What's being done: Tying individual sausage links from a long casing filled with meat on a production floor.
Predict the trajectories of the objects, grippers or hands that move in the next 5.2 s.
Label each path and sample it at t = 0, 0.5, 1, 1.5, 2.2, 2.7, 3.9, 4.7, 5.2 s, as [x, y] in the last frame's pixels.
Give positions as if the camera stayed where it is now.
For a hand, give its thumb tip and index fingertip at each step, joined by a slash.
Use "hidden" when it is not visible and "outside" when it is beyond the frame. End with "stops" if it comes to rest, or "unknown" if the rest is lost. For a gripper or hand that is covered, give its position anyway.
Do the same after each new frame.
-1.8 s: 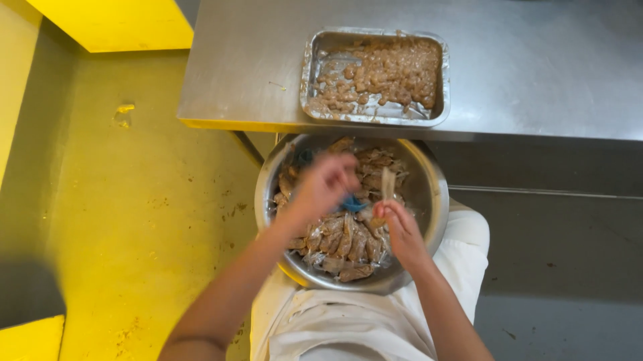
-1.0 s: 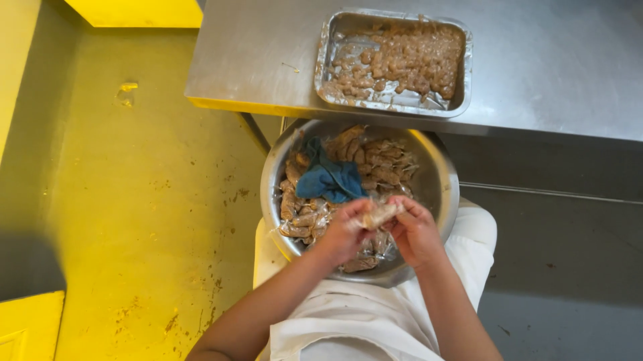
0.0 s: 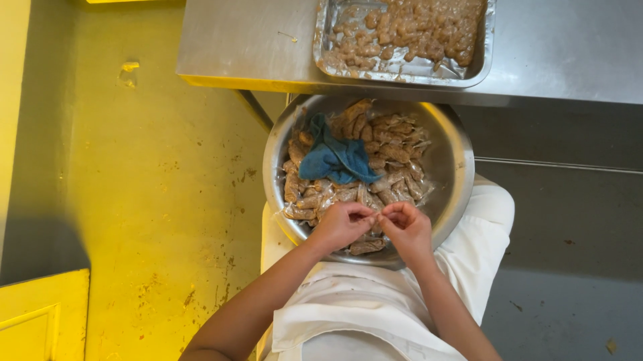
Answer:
blue cloth: [336, 157] [336, 157] [356, 176] [353, 175] [362, 140] stops
sausage link in clear casing: [378, 223] [391, 220] [369, 187] [360, 200] [380, 197] hidden hidden hidden hidden
sausage link in clear casing: hidden hidden hidden hidden hidden [416, 188] [382, 204] [468, 219] [444, 220]
left hand: [372, 223]/[375, 216] [389, 188]/[390, 182] [369, 184]/[370, 177] [365, 192]/[365, 185] [381, 193]/[389, 183] [416, 184]/[407, 185] [384, 206]/[383, 199] [313, 82]/[345, 30] [315, 88]/[356, 51]
right hand: [378, 218]/[382, 210] [395, 200]/[387, 195] [375, 192]/[369, 197] [363, 201]/[362, 207] [397, 182]/[399, 179] [415, 175]/[410, 170] [383, 203]/[380, 208] [475, 204]/[461, 209] [450, 201]/[436, 207]

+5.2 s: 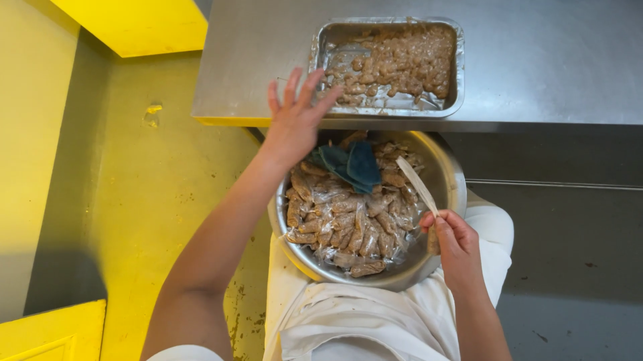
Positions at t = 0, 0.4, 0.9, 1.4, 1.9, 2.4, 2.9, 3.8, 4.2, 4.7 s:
blue cloth: [352, 165] [352, 165] [352, 165] [352, 165] [352, 165] [352, 165] [345, 156] [356, 179] stops
sausage link in clear casing: [433, 237] [380, 224] [376, 210] [382, 229] [377, 240] [392, 228] [403, 214] [383, 216] hidden hidden
left hand: [309, 121]/[342, 89] [378, 200]/[390, 198] [386, 232]/[389, 234] [379, 227]/[378, 220] [373, 240]/[372, 233] [386, 221]/[386, 220] [371, 185]/[371, 178] [376, 216]/[381, 211] [500, 40]/[504, 16] [400, 196]/[404, 195]
right hand: [438, 218]/[425, 224] [385, 217]/[373, 221] [395, 212]/[390, 210] [385, 226]/[384, 222] [378, 235]/[381, 227] [392, 222]/[391, 215] [403, 200]/[393, 203] [410, 203]/[405, 198] [396, 221]/[403, 226] [396, 241]/[398, 228]

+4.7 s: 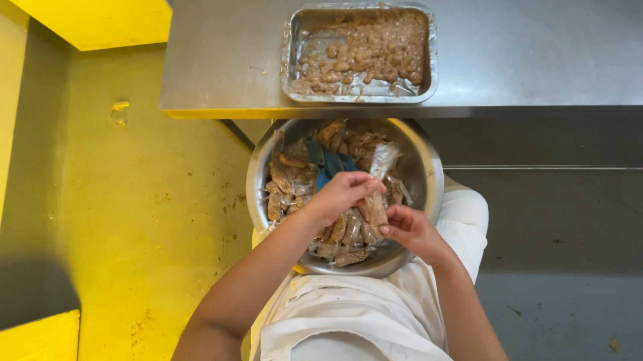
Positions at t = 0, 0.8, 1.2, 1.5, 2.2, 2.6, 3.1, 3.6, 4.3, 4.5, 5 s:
small metal pin: [258, 69] [258, 69] [258, 69] [258, 69] [258, 69] [263, 95] [247, 90] [231, 85] stops
sausage link in clear casing: [376, 211] [360, 233] [365, 224] [368, 216] [366, 207] [360, 202] [358, 199] [370, 200] [369, 211] [360, 220] [357, 229]
left hand: [381, 184]/[384, 183] [349, 150]/[353, 163] [338, 161]/[342, 152] [370, 188]/[383, 186] [302, 117]/[302, 112] [263, 116]/[264, 101] [341, 169]/[340, 172] [336, 164]/[332, 158] [360, 208]/[360, 198] [357, 220]/[357, 218] [358, 227]/[357, 220]
right hand: [378, 229]/[380, 216] [371, 207]/[367, 215] [368, 207]/[359, 216] [366, 208]/[359, 212] [367, 206]/[361, 217] [378, 191]/[371, 193] [375, 182]/[372, 182] [367, 194]/[368, 195] [370, 207]/[370, 202] [366, 219]/[364, 213] [361, 227]/[359, 220]

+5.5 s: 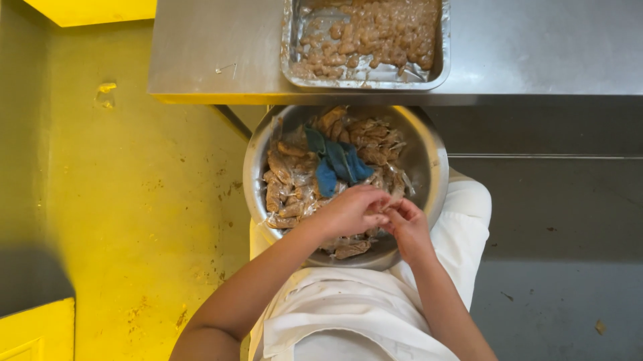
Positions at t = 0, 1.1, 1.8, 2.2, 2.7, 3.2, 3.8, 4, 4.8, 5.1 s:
blue cloth: [337, 162] [351, 191] [320, 142] stops
small metal pin: [226, 67] [226, 67] [226, 67] [226, 67] [226, 67] [226, 67] hidden hidden [370, 183] [324, 131]
sausage link in clear casing: [387, 213] [338, 188] hidden hidden hidden hidden hidden hidden hidden hidden
sausage link in clear casing: hidden hidden hidden [430, 173] [383, 206] [371, 188] [378, 197] [380, 192] [367, 199] [367, 197]
left hand: [382, 222]/[382, 209] [341, 189]/[345, 187] [444, 82]/[438, 67] [423, 183]/[429, 184] [386, 148]/[393, 163] [366, 157]/[375, 170] [260, 91]/[255, 75] [260, 98]/[259, 78] [370, 186]/[372, 181] [295, 105]/[298, 98]
right hand: [384, 209]/[383, 205] [351, 207]/[347, 211] [416, 197]/[414, 190] [447, 169]/[438, 163] [392, 184]/[378, 183] [374, 191]/[368, 189] [377, 194]/[369, 199] [385, 189]/[377, 195] [384, 179]/[381, 176] [376, 188]/[372, 190]

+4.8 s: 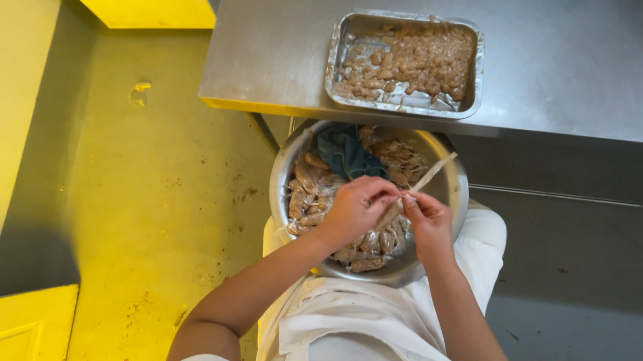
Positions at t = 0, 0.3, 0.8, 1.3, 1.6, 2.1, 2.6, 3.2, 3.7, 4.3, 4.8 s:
blue cloth: [349, 154] [349, 154] [349, 154] [349, 154] [349, 154] [349, 154] [349, 154] [362, 182] [330, 180] stops
small metal pin: [398, 198] [357, 146] [303, 77] stops
sausage link in clear casing: [390, 214] [390, 212] [392, 206] [390, 218] [386, 231] [380, 237] [402, 233] [348, 188] [383, 197] hidden hidden
left hand: [396, 200]/[400, 196] [332, 120]/[336, 114] [397, 207]/[397, 200] [394, 208]/[396, 205] [385, 228]/[386, 225] [381, 238]/[382, 230] [403, 204]/[402, 198] [347, 195]/[348, 189] [383, 205]/[384, 182] [383, 219]/[382, 217] [371, 208]/[371, 213]
right hand: [406, 197]/[404, 194] [400, 204]/[395, 206] [389, 208]/[390, 211] [389, 223]/[393, 214] [388, 227]/[388, 223] [383, 234]/[386, 226] [406, 221]/[402, 215] [352, 209]/[351, 205] [397, 178]/[393, 170] [396, 189]/[393, 189] [383, 198]/[382, 196]

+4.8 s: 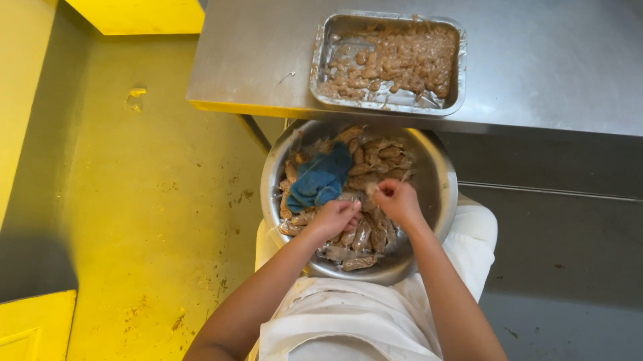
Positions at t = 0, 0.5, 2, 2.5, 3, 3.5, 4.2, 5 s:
blue cloth: [318, 179] [318, 179] [318, 179] [318, 179] [318, 179] [318, 179] [318, 179] [331, 171]
sausage link in clear casing: [373, 196] [388, 204] [446, 217] [372, 204] [377, 221] [368, 234] [371, 242] [383, 238]
left hand: [361, 204]/[362, 209] [384, 203]/[380, 189] [352, 95]/[358, 92] [373, 207]/[376, 207] [373, 220]/[375, 208] [364, 231]/[364, 225] [190, 151]/[151, 226] [330, 200]/[332, 174]
right hand: [375, 194]/[374, 192] [388, 189]/[377, 191] [450, 207]/[438, 217] [369, 204]/[371, 207] [380, 218]/[380, 215] [370, 226]/[373, 217] [372, 221]/[365, 230] [392, 215]/[383, 218]

